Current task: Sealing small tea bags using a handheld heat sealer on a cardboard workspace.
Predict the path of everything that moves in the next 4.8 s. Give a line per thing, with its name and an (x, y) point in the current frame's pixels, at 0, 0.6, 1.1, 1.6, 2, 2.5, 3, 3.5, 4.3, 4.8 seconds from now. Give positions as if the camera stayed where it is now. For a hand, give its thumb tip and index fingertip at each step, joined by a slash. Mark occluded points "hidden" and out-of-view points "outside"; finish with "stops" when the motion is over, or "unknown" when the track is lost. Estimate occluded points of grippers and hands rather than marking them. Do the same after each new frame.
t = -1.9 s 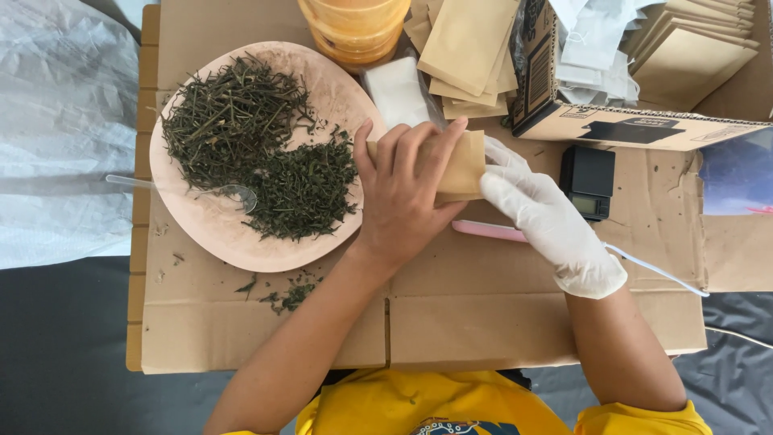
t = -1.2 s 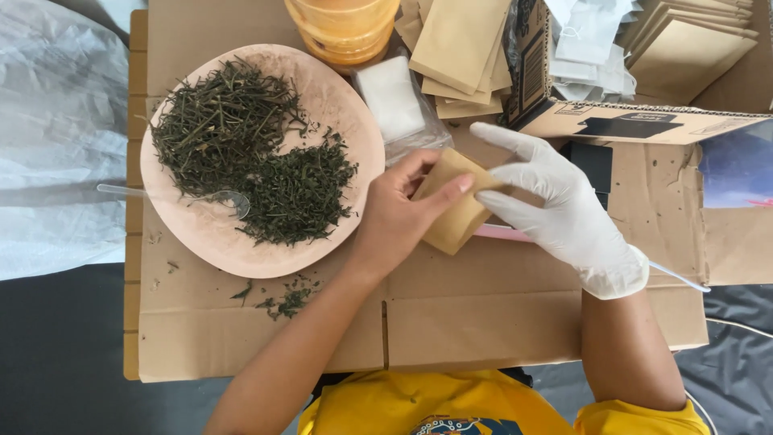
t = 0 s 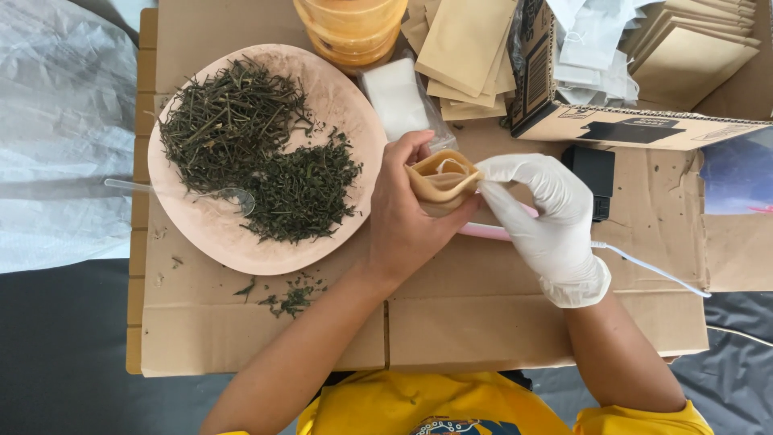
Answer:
brown kraft paper pouch: (443, 184) (449, 188) (457, 187) (463, 191) (450, 190) (458, 202) (464, 198) (465, 195) (462, 201) (455, 200)
left hand: (487, 189)/(428, 130) (469, 186)/(440, 159) (477, 190)/(451, 168) (480, 188)/(458, 166) (475, 197)/(435, 153) (456, 170)/(455, 157) (459, 168)/(447, 123) (467, 178)/(468, 154) (464, 181)/(465, 172) (450, 173)/(450, 163)
right hand: (474, 179)/(481, 165) (454, 225)/(473, 165) (451, 230)/(468, 172) (458, 222)/(475, 176) (486, 174)/(491, 168) (483, 173)/(489, 162) (499, 166)/(504, 164) (497, 170)/(500, 171) (485, 174)/(493, 170) (489, 176)/(497, 169)

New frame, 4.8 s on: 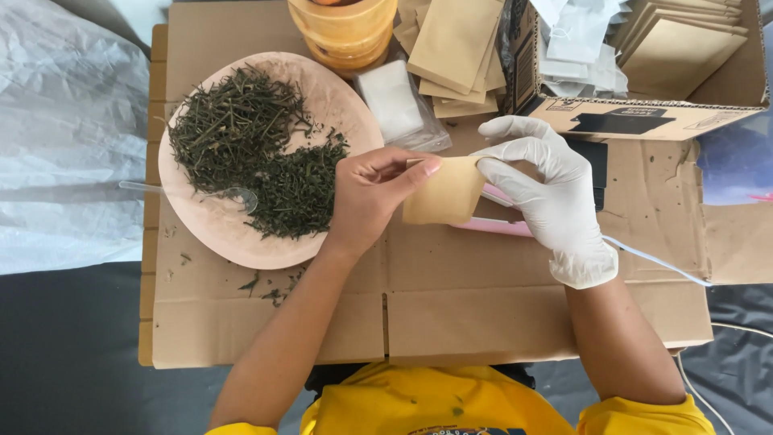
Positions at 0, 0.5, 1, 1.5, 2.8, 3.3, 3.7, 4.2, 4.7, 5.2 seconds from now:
brown kraft paper pouch: (443, 191) (415, 171) (430, 191) (454, 226) (458, 233) (455, 229) (453, 224) (461, 248) (462, 254) (457, 182)
pink handheld heat sealer: (513, 219) (513, 219) (515, 183) (503, 183) (516, 197) (525, 198) (522, 194) (519, 202) (515, 207) (537, 180)
left hand: (437, 165)/(437, 155) (414, 149)/(417, 138) (420, 162)/(416, 151) (458, 197)/(450, 189) (454, 199)/(452, 198) (448, 195)/(449, 195) (458, 206)/(457, 202) (474, 224)/(477, 225) (480, 226)/(472, 233) (487, 229)/(496, 202)
right hand: (475, 166)/(483, 159) (474, 215)/(487, 152) (479, 197)/(491, 153) (470, 214)/(472, 178) (483, 220)/(488, 213) (497, 211)/(498, 218) (499, 209)/(490, 205) (493, 226)/(489, 202) (487, 225)/(489, 216) (499, 147)/(507, 186)

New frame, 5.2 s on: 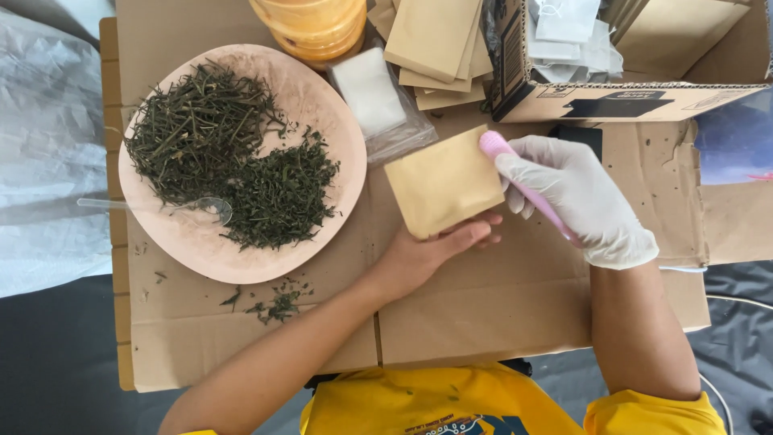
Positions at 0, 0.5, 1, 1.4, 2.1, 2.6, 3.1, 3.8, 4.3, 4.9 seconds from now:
brown kraft paper pouch: (444, 181) (419, 174) (413, 174) (415, 174) (412, 174) (405, 174) (400, 173) (403, 171) (391, 174) (444, 149)
pink handheld heat sealer: (531, 187) (518, 212) (486, 207) (507, 219) (515, 213) (507, 213) (502, 217) (506, 214) (496, 214) (535, 176)
left hand: (479, 230)/(487, 199) (441, 200)/(448, 218) (449, 206)/(458, 216) (450, 209)/(457, 228) (447, 209)/(457, 225) (443, 207)/(454, 229) (436, 206)/(450, 215) (437, 206)/(449, 214) (437, 201)/(450, 206) (424, 214)/(340, 154)
right hand: (487, 143)/(498, 184) (480, 192)/(476, 198) (464, 209)/(461, 209) (467, 203)/(463, 208) (477, 187)/(474, 202) (472, 182)/(465, 196) (463, 172)/(458, 196) (480, 160)/(473, 191) (468, 174)/(457, 182) (499, 183)/(512, 140)

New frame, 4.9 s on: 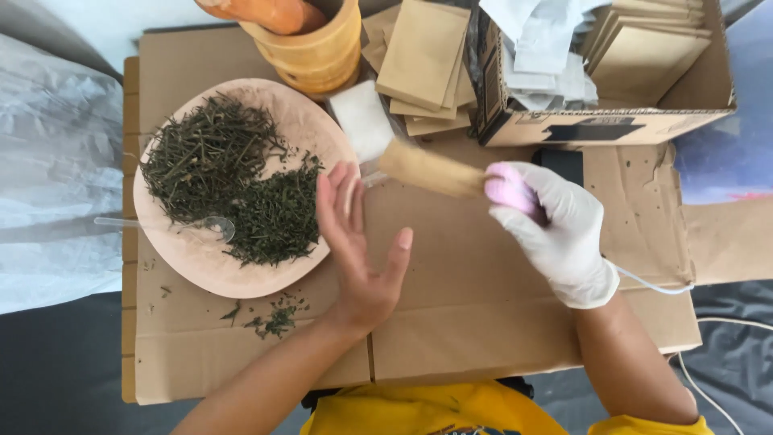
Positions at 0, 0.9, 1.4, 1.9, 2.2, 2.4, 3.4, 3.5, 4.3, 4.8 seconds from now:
brown kraft paper pouch: (432, 170) (444, 220) (448, 221) (448, 222) (447, 223) (447, 223) (423, 215) (398, 201) (455, 230) (421, 226)
pink handheld heat sealer: (517, 196) (490, 222) (492, 223) (489, 228) (485, 229) (487, 225) (498, 216) (510, 203) (480, 229) (498, 224)
left hand: (410, 230)/(331, 175) (431, 224)/(436, 220) (439, 225)/(443, 222) (439, 228)/(443, 225) (442, 229)/(442, 224) (438, 226)/(440, 222) (403, 210)/(405, 209) (378, 195)/(381, 192) (448, 242)/(453, 239) (400, 213)/(404, 208)
right hand: (484, 202)/(495, 162) (456, 235)/(463, 195) (464, 238)/(469, 195) (469, 242)/(471, 199) (465, 246)/(465, 202) (464, 240)/(469, 194) (483, 230)/(488, 189) (492, 220)/(496, 179) (459, 242)/(461, 206) (460, 247)/(462, 201)

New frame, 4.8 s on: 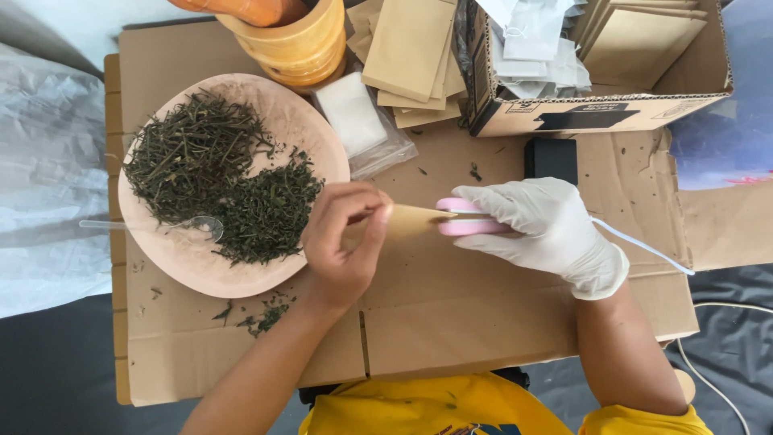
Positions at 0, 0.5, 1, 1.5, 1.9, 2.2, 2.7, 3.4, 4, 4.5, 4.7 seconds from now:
brown kraft paper pouch: (408, 221) (408, 221) (432, 251) (430, 255) (433, 252) (436, 253) (437, 252) (435, 252) (435, 248) (433, 253) (429, 253)
pink handheld heat sealer: (487, 217) (494, 205) (476, 215) (469, 215) (471, 211) (471, 212) (472, 215) (474, 214) (475, 213) (473, 217) (469, 215)
left hand: (386, 209)/(391, 204) (372, 186)/(377, 182) (418, 209)/(418, 201) (421, 215)/(420, 207) (422, 216)/(417, 199) (426, 221)/(431, 217) (420, 226)/(428, 220) (418, 226)/(425, 218) (420, 217)/(424, 209) (420, 211)/(420, 203) (416, 208)/(416, 203)
right hand: (450, 241)/(450, 194) (464, 227)/(468, 175) (449, 247)/(442, 190) (441, 240)/(438, 194) (441, 234)/(446, 197) (434, 235)/(437, 199) stops

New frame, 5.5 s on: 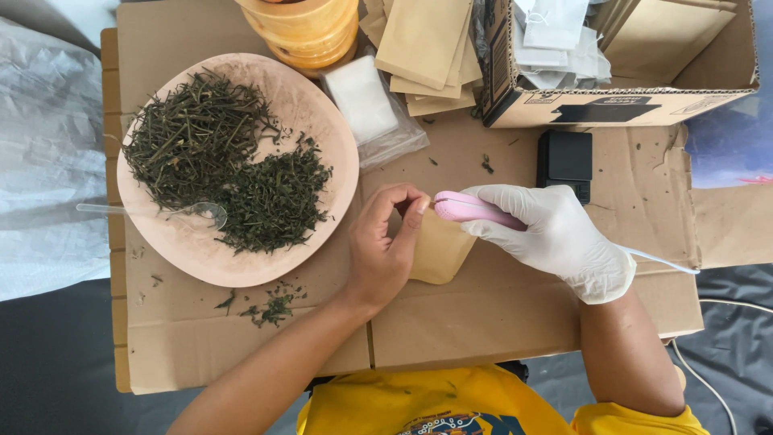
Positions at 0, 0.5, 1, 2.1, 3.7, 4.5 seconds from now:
brown kraft paper pouch: (440, 245) (432, 236) (418, 231) (364, 198) (613, 196) hidden
pink handheld heat sealer: (486, 210) (492, 207) (497, 205) (488, 247) (503, 240) (503, 240)
left hand: (422, 199)/(422, 199) (409, 193)/(412, 194) (388, 190)/(395, 189) (312, 166)/(311, 158) (596, 132)/(592, 119) outside
right hand: (446, 232)/(447, 198) (450, 231)/(453, 197) (455, 227)/(456, 195) (447, 278)/(449, 226) (648, 234)/(649, 180) outside

